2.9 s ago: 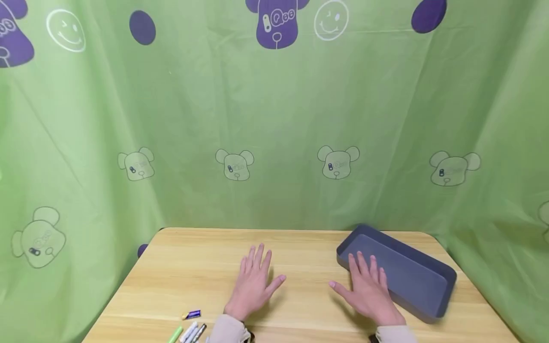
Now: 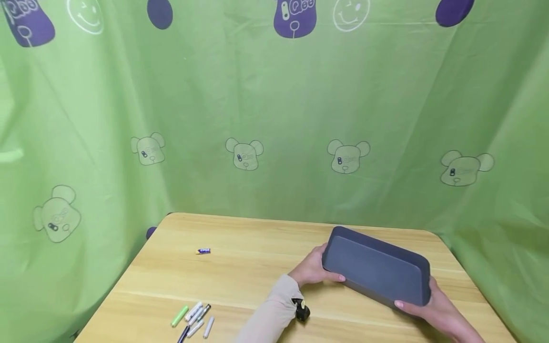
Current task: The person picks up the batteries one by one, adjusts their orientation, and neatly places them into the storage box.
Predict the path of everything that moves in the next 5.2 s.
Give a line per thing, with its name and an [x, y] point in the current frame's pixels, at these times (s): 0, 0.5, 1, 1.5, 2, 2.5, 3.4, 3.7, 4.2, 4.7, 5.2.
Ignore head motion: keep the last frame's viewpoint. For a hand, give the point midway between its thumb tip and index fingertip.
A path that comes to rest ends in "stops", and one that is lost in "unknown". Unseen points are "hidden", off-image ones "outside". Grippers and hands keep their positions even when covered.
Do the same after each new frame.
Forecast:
dark gray storage tray: [376, 269] [365, 268] [350, 266] [333, 263] [320, 262] [310, 260] [306, 260] stops
left hand: [356, 261] [344, 261] [328, 261] [311, 261] [298, 262] [288, 262] [285, 263] stops
right hand: [423, 283] [413, 280] [397, 277] [380, 273] [365, 269] [355, 266] unknown

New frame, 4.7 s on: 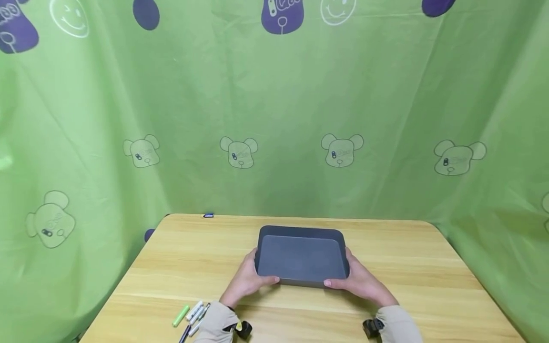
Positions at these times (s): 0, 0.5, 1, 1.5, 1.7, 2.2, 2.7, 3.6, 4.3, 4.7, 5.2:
blue and gold battery: [208, 215] [208, 215] [208, 215] [208, 215] [208, 215] [208, 215] [208, 215] [209, 216] [211, 225] [213, 231] [212, 233]

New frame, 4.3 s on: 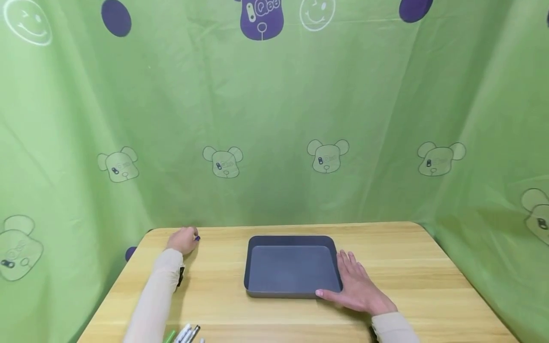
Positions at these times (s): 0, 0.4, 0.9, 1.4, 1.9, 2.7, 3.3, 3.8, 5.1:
blue and gold battery: [196, 238] [199, 244] [198, 247] [194, 250] [196, 253] [209, 252] [219, 253] [225, 255] [246, 264]
left hand: [213, 237] [218, 243] [216, 250] [212, 252] [216, 256] [228, 252] [237, 252] [243, 255] [263, 262]

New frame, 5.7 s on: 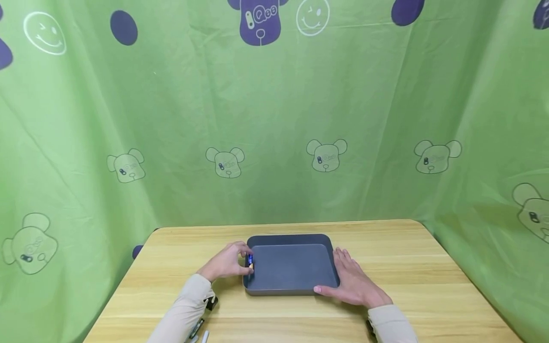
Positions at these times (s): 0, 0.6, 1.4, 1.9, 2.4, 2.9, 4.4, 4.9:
left hand: [267, 260] [268, 263] [268, 265] [267, 266] [269, 264] [255, 254] [195, 319] [194, 330]

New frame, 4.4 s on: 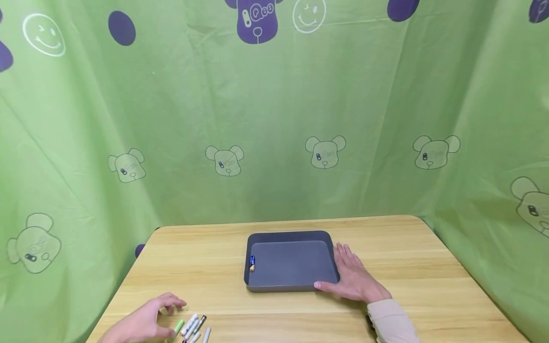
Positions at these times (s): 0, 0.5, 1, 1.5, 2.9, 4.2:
green battery: [177, 330] [176, 329] [178, 324] [178, 318] [212, 280] [231, 262]
left hand: [197, 316] [196, 326] [196, 324] [197, 318] [229, 279] [248, 262]

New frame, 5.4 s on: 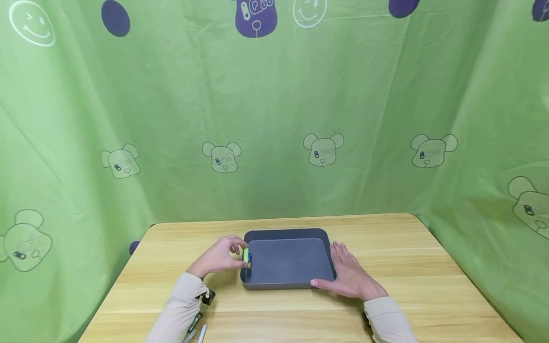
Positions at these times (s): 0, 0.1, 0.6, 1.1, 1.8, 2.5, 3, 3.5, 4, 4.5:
left hand: [262, 255] [263, 255] [264, 258] [266, 258] [267, 259] [268, 259] [268, 259] [267, 259] [248, 254] [227, 262]

